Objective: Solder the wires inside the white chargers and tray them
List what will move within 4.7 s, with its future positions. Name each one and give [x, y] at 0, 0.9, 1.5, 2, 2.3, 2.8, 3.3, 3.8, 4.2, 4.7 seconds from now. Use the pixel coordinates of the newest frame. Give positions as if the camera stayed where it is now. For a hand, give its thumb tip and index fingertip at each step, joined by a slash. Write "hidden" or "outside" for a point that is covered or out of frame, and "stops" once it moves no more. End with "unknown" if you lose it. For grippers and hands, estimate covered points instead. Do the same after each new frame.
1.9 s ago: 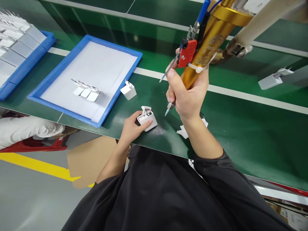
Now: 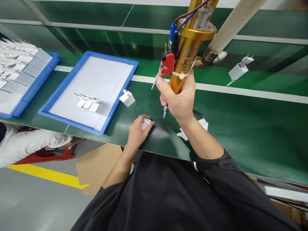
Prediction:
gold dispensing tool with red switch: [185, 58] [186, 70] [186, 71] [188, 68] [188, 71] [188, 72] [188, 68] [194, 63] stops
white charger: [146, 123] [126, 104] [32, 115] [55, 97] [50, 97] [62, 112] stops
white charger: [127, 98] [129, 106] [45, 115] [63, 99] [55, 95] [67, 108] stops
row of three white chargers: [89, 105] [89, 105] [89, 105] [89, 105] [89, 105] [90, 108] [81, 73] [86, 78] [93, 83] [94, 67]
blue tray with white liner: [91, 92] [91, 92] [91, 92] [91, 92] [91, 92] [91, 92] [91, 92] [94, 104] [104, 118] [102, 113]
left hand: [152, 123]/[148, 119] [138, 107]/[133, 95] [36, 108]/[14, 97] [69, 96]/[48, 82] [67, 96]/[33, 81] [103, 111]/[77, 95] [91, 78]/[65, 59] [97, 84]/[74, 67] [103, 88]/[78, 70] [107, 76]/[85, 56]
right hand: [157, 77]/[165, 73] [157, 88]/[165, 75] [159, 86]/[167, 74] [160, 85]/[168, 76] [161, 87]/[169, 72] [164, 87]/[170, 74] [161, 83]/[167, 77] [167, 76]/[175, 64] [167, 75]/[176, 73] [171, 73]/[177, 65]

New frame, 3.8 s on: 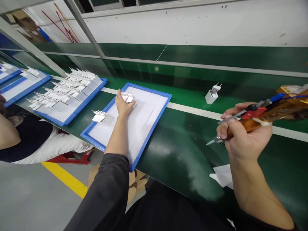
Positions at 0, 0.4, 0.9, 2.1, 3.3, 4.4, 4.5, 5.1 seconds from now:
gold dispensing tool with red switch: [269, 114] [267, 112] [262, 108] [261, 96] [262, 130] [249, 127] stops
row of three white chargers: [128, 99] [133, 104] [136, 91] stops
white charger: [211, 96] [211, 96] [211, 96] [208, 98] [198, 169] [201, 173] stops
blue tray with white liner: [130, 122] [136, 138] [133, 130] [135, 127] stops
left hand: [133, 103]/[120, 90] [138, 108]/[124, 93] [142, 98]/[130, 81] [188, 108]/[188, 82] [192, 164]/[187, 151] [193, 167]/[189, 152] stops
right hand: [224, 117]/[237, 108] [227, 117]/[234, 115] [226, 113]/[232, 105] [227, 106]/[230, 105] [207, 150]/[218, 130] [202, 146]/[214, 128] [202, 144]/[215, 126] [201, 144]/[208, 133]

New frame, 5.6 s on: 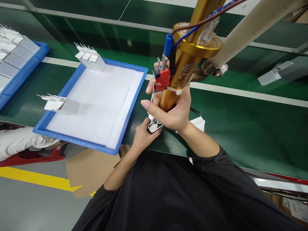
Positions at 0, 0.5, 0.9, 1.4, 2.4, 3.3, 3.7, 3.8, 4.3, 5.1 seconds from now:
gold dispensing tool with red switch: [183, 71] [186, 78] [186, 73] [185, 71] [192, 56] [191, 55] [193, 60] [191, 57] [188, 63] [191, 62]
white charger: [66, 103] [66, 103] [66, 103] [66, 103] [66, 103] [66, 103] [66, 103] [66, 103] [66, 103] [60, 105]
white charger: [154, 125] [159, 127] [161, 126] [161, 125] [149, 119] [150, 123] [138, 121] [131, 119] [101, 65] [100, 62]
left hand: [160, 129]/[155, 126] [168, 129]/[160, 123] [169, 129]/[162, 122] [168, 128]/[162, 120] [153, 120]/[152, 112] [155, 125]/[152, 117] [135, 116]/[139, 113] [124, 112]/[130, 110] [107, 66]/[98, 58] [76, 111]/[38, 94]
right hand: [141, 103]/[154, 89] [148, 103]/[159, 79] [146, 103]/[160, 72] [146, 108]/[159, 75] [162, 79]/[172, 69] [162, 77]/[167, 66] [162, 78]/[171, 69] [161, 80]/[171, 71] [160, 79]/[168, 74] [163, 77]/[172, 71]

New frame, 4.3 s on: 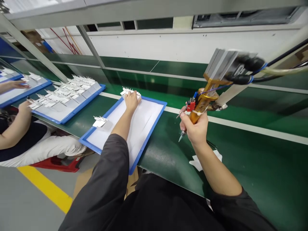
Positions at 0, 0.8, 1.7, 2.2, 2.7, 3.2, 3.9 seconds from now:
gold dispensing tool with red switch: [202, 106] [204, 105] [199, 102] [202, 95] [202, 91] [206, 95] [197, 112]
white charger: [101, 124] [102, 124] [120, 98] [125, 99] stops
white charger: [104, 122] [106, 122] [124, 99] [128, 100] stops
white charger: hidden hidden hidden hidden [198, 110] [178, 139] [172, 151]
left hand: [140, 99]/[136, 93] [113, 127]/[97, 114] [129, 100]/[114, 87] unknown
right hand: [181, 114]/[187, 111] [183, 113]/[190, 109] [183, 107]/[184, 109] [189, 100]/[190, 101] [191, 99]/[194, 98] [188, 104]/[191, 103] [169, 128]/[176, 120]

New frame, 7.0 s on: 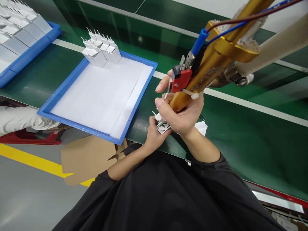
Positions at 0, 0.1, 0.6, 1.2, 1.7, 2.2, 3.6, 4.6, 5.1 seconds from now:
gold dispensing tool with red switch: [205, 74] [204, 74] [209, 68] [211, 55] [209, 56] [206, 55] [209, 42] [194, 69] [186, 73]
white charger: [163, 126] [163, 126] [158, 121] [156, 117] [157, 120] [153, 116] [116, 84] stops
white charger: [305, 86] [305, 86] [305, 86] [305, 86] hidden hidden [194, 78] [160, 121] [163, 121]
left hand: [172, 128]/[162, 120] [172, 128]/[161, 120] [164, 126]/[158, 120] [157, 120]/[157, 105] [163, 122]/[160, 113] [155, 118]/[151, 107] [161, 97]/[162, 84] [157, 125]/[154, 117] [159, 127]/[156, 116]
right hand: [156, 100]/[168, 79] [160, 97]/[172, 78] [184, 92]/[179, 72] [177, 73]/[182, 58] [174, 71]/[178, 69] [175, 70]/[182, 64] [190, 56]/[196, 54] [155, 93]/[166, 82] [158, 93]/[165, 87]

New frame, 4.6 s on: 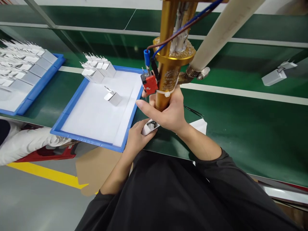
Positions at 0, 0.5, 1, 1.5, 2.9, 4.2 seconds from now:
gold dispensing tool with red switch: [168, 77] [165, 81] [166, 78] [167, 77] [174, 78] [182, 59]
left hand: [156, 130]/[151, 122] [156, 131]/[152, 121] [156, 131]/[152, 121] [156, 130]/[152, 122] [168, 128]/[161, 123] [155, 126]/[152, 119]
right hand: [137, 104]/[148, 91] [143, 102]/[148, 96] [143, 101]/[146, 97] [139, 103]/[147, 94] [148, 102]/[151, 92] [156, 80]/[161, 65]

